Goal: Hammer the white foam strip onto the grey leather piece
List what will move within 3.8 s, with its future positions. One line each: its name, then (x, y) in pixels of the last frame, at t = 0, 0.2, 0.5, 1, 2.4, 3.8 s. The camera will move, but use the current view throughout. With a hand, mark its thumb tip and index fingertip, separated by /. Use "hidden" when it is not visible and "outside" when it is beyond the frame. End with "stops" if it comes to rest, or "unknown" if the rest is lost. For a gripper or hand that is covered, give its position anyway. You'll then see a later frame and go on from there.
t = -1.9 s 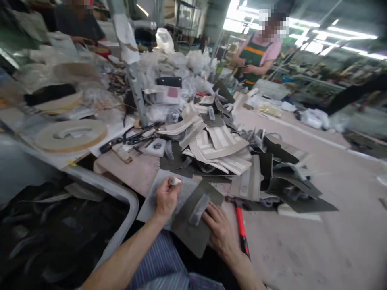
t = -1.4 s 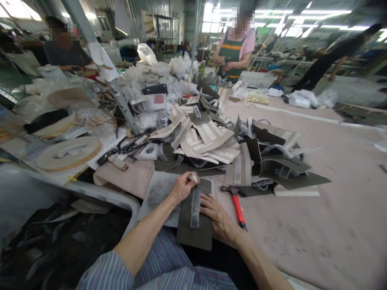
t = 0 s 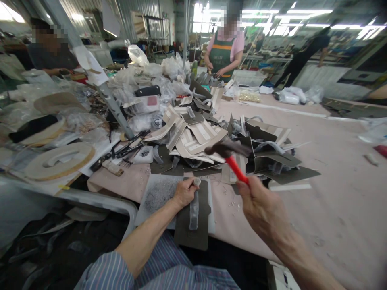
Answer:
red and black claw hammer: (239, 174) (225, 187) (237, 199) (244, 218) (244, 218) (223, 209)
small metal punch: (197, 183) (196, 184) (196, 183) (189, 175) (192, 185) (195, 190)
left hand: (196, 187)/(199, 184) (196, 187)/(199, 185) (196, 188)/(199, 185) (193, 177)/(192, 176) (196, 191)/(195, 189) (194, 195)/(198, 194)
right hand: (240, 186)/(242, 193) (231, 193)/(233, 201) (237, 206)/(239, 212) (196, 214)/(191, 208) (195, 207)/(194, 201) (226, 214)/(231, 223)

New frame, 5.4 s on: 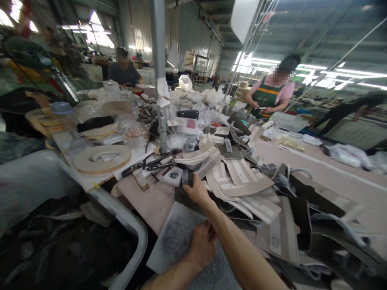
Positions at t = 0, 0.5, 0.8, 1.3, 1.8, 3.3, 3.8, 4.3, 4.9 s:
small metal punch: (211, 231) (205, 223) (202, 219) (219, 226) (214, 228) (219, 238) (219, 239) (205, 209) (227, 232)
grey leather piece with wrapped handle: (188, 185) (207, 197) (234, 287) outside (217, 287) outside outside outside outside
right hand: (187, 186)/(193, 175) (219, 196)/(219, 178) outside/(244, 264) outside/(222, 275) outside/(216, 273) outside unknown

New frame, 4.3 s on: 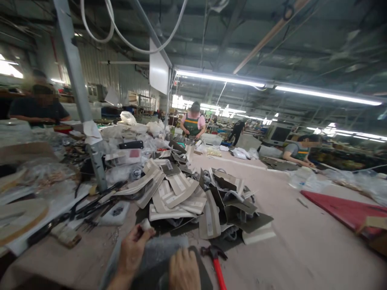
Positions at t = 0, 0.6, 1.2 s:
small metal punch: (146, 226) (171, 239) (173, 244)
grey leather piece with wrapped handle: (172, 274) outside (170, 277)
left hand: (154, 227)/(153, 228) (176, 245)/(173, 240) (177, 252)/(176, 250)
right hand: (179, 263)/(174, 259) (172, 271)/(174, 265) (181, 281)/(181, 269)

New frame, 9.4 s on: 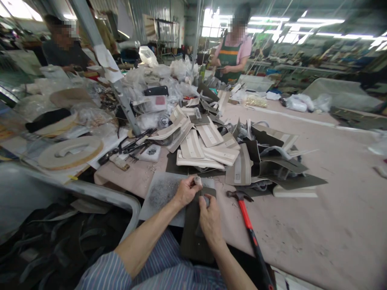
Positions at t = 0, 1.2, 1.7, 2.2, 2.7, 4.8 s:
red and black claw hammer: (249, 226) (248, 222) (257, 198) (320, 202) (243, 216) (244, 214)
small metal punch: (197, 181) (203, 188) (204, 190) (205, 191) (204, 191) (182, 181)
left hand: (202, 187)/(201, 184) (205, 193)/(205, 191) (204, 195)/(207, 196) (203, 196)/(207, 196) (204, 196)/(207, 192) (188, 183)/(187, 183)
right hand: (202, 197)/(203, 196) (241, 221)/(247, 217) (248, 209)/(246, 217) (262, 212)/(255, 218) (239, 218)/(240, 217) (212, 186)/(208, 179)

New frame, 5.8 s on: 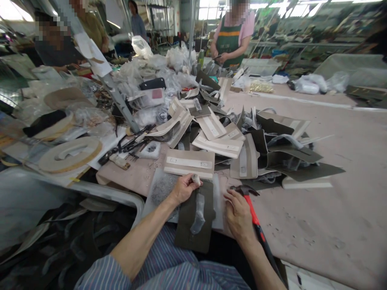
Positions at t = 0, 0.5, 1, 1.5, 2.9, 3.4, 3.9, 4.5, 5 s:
red and black claw hammer: (255, 217) (254, 217) (260, 202) (268, 187) (255, 219) (255, 219) (255, 215) (249, 199) (284, 195)
small metal punch: (196, 180) (198, 180) (200, 182) (200, 183) (182, 167) (196, 179) (200, 182) (201, 185) (203, 187)
grey leather piece with wrapped handle: (195, 216) (195, 216) (195, 216) (195, 216) (210, 204) (200, 219) stops
left hand: (201, 184)/(200, 182) (201, 185)/(201, 183) (199, 187)/(203, 188) (199, 188)/(203, 188) (191, 173)/(188, 169) (202, 184)/(200, 183) (202, 187)/(203, 185) (202, 189)/(204, 189) (201, 190)/(205, 191)
right hand: (230, 202)/(223, 198) (256, 228)/(259, 225) (248, 210)/(247, 218) (247, 205)/(248, 213) (212, 199)/(214, 199) (204, 210)/(210, 199) (254, 222)/(259, 222) (242, 208)/(242, 218) (266, 207)/(261, 212)

